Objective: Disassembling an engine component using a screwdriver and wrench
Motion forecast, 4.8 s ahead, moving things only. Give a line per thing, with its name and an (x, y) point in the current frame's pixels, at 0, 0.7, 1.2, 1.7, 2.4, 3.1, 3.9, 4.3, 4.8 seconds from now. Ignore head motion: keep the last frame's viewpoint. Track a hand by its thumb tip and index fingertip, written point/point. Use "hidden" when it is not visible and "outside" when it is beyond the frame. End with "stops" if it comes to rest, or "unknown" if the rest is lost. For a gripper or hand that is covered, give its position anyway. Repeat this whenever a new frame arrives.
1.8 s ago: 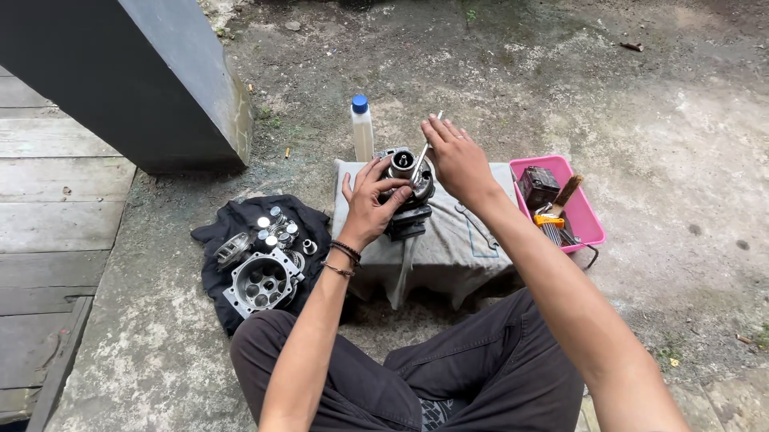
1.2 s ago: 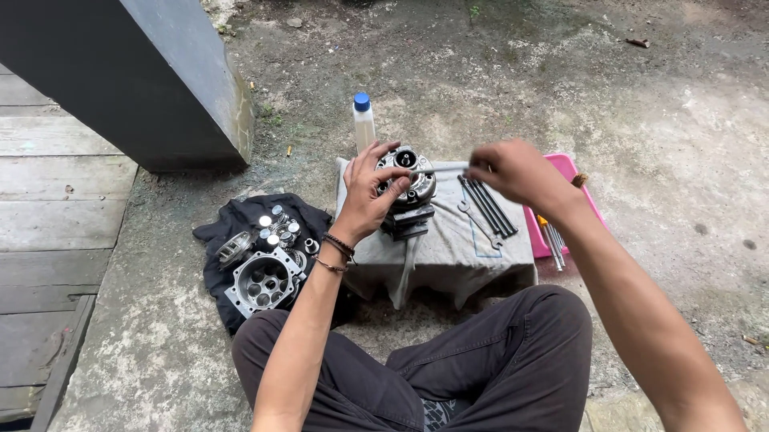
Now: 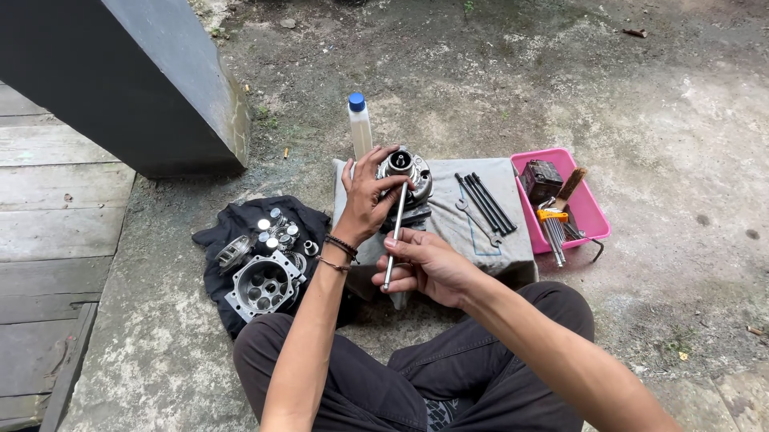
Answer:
long silver hex key: (396, 234) (451, 210) (420, 149) (447, 167) (415, 238) (425, 239) (428, 154) (437, 152) (429, 234)
left hand: (407, 186)/(413, 187) (411, 190)/(413, 186) (410, 187)/(406, 183) (409, 184)/(410, 180) (411, 189)/(411, 184) (413, 192)/(413, 186) (411, 187)/(408, 179) (402, 177)/(403, 170) (407, 184)/(414, 179)
right hand: (390, 239)/(390, 245) (469, 225)/(462, 224) (430, 137)/(424, 126) (469, 174)/(474, 170) (415, 251)/(408, 246) (421, 255)/(417, 245) (443, 142)/(436, 122) (458, 150)/(453, 134) (432, 258)/(436, 266)

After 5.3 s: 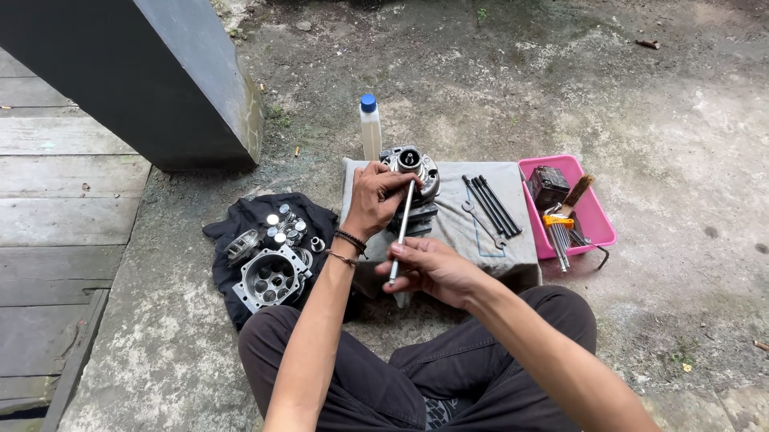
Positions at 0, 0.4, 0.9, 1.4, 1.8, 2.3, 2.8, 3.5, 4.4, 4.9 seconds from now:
long silver hex key: (402, 230) (392, 231) (434, 234) (439, 155) (443, 151) (440, 235) (415, 235) (395, 230) (450, 218) (430, 153)
right hand: (397, 246)/(392, 254) (384, 245)/(373, 252) (435, 256)/(432, 263) (461, 139)/(452, 135) (466, 132)/(469, 135) (447, 269)/(446, 270) (408, 265)/(407, 265) (385, 247)/(379, 259) (467, 239)/(459, 244) (445, 137)/(438, 124)

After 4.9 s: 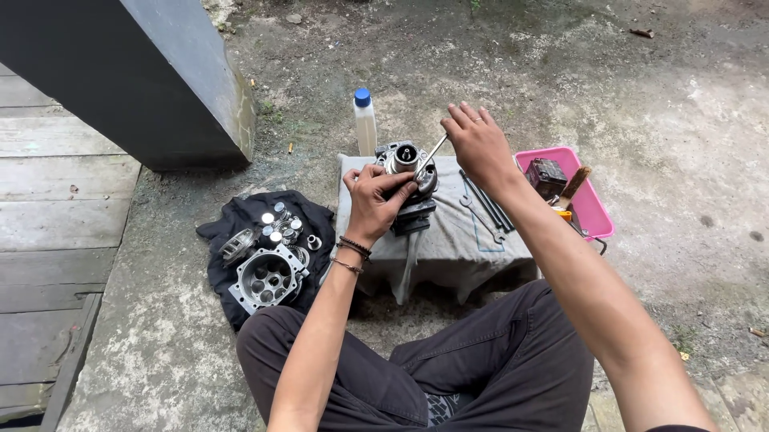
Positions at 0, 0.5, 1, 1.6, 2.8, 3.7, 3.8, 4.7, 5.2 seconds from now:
long silver hex key: (434, 150) (462, 179) (421, 232) (388, 227) (437, 150) (462, 162) (464, 184) (392, 228) (449, 216)
left hand: (413, 183)/(414, 174) (417, 177)/(421, 152) (416, 188)/(424, 176) (413, 191)/(422, 181) (416, 190)/(419, 180) (416, 181)/(418, 169) (417, 182)/(420, 171) (414, 188)/(422, 179) (417, 186)/(422, 178)
right hand: (449, 134)/(443, 121) (490, 195)/(496, 191) (422, 256)/(420, 252) (376, 242)/(376, 241) (444, 136)/(441, 118) (486, 166)/(494, 165) (494, 203)/(498, 202) (381, 236)/(380, 241) (470, 238)/(463, 246)

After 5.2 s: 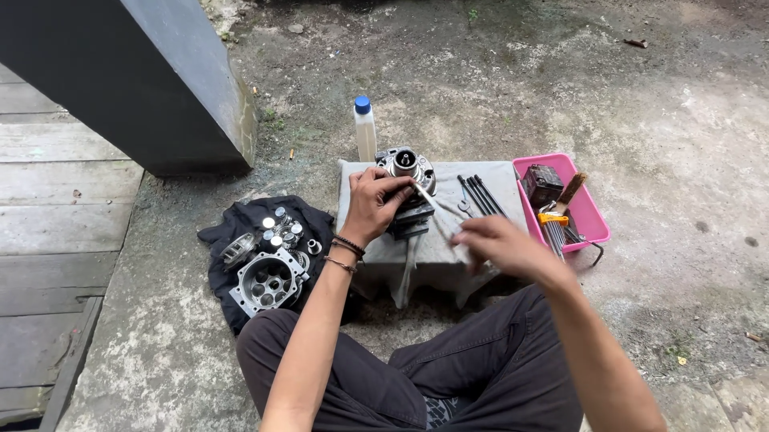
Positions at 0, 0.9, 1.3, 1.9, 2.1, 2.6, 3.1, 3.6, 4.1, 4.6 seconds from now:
long silver hex key: (440, 216) (433, 147) (448, 215) (413, 233) (406, 236) (389, 231) (454, 206) (424, 151) (452, 202) (413, 232)
right hand: (460, 237)/(455, 245) (446, 137)/(449, 124) (468, 240)/(459, 242) (407, 251)/(408, 250) (397, 253)/(397, 252) (379, 241)/(379, 242) (483, 228)/(468, 221) (436, 136)/(428, 133) (477, 224)/(482, 229) (408, 251)/(406, 255)

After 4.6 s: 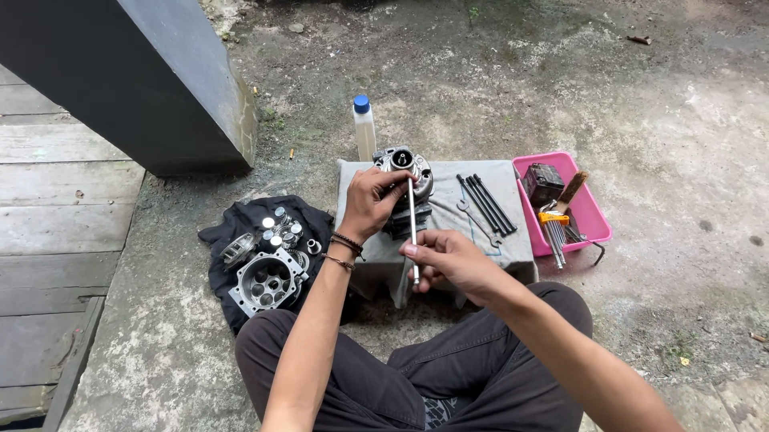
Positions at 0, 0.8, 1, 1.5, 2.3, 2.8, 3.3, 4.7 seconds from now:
long silver hex key: (413, 230) (380, 225) (408, 233) (445, 161) (436, 152) (434, 228) (396, 232) (421, 145)
right hand: (408, 249)/(406, 253) (363, 239)/(360, 247) (396, 255)/(398, 258) (471, 168)/(460, 135) (449, 149)/(450, 139) (442, 249)/(436, 249) (387, 249)/(385, 252) (429, 132)/(424, 120)

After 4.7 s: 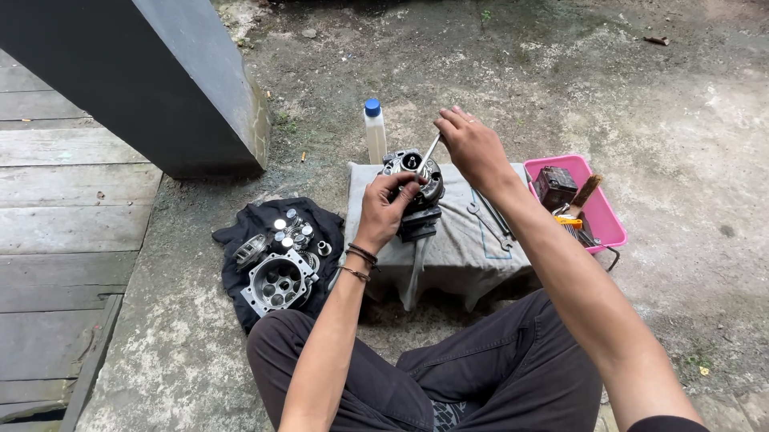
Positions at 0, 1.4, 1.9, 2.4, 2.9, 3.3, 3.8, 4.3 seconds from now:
long silver hex key: (433, 146) (402, 236) (465, 179) (431, 143) (461, 197) (425, 230) (423, 235) (408, 235)
right hand: (441, 133)/(436, 122) (397, 249)/(395, 244) (499, 189)/(482, 170) (433, 139)/(429, 126) (477, 216)/(475, 220) (427, 245)/(419, 242) (423, 253)/(417, 249) (402, 246)/(398, 249)

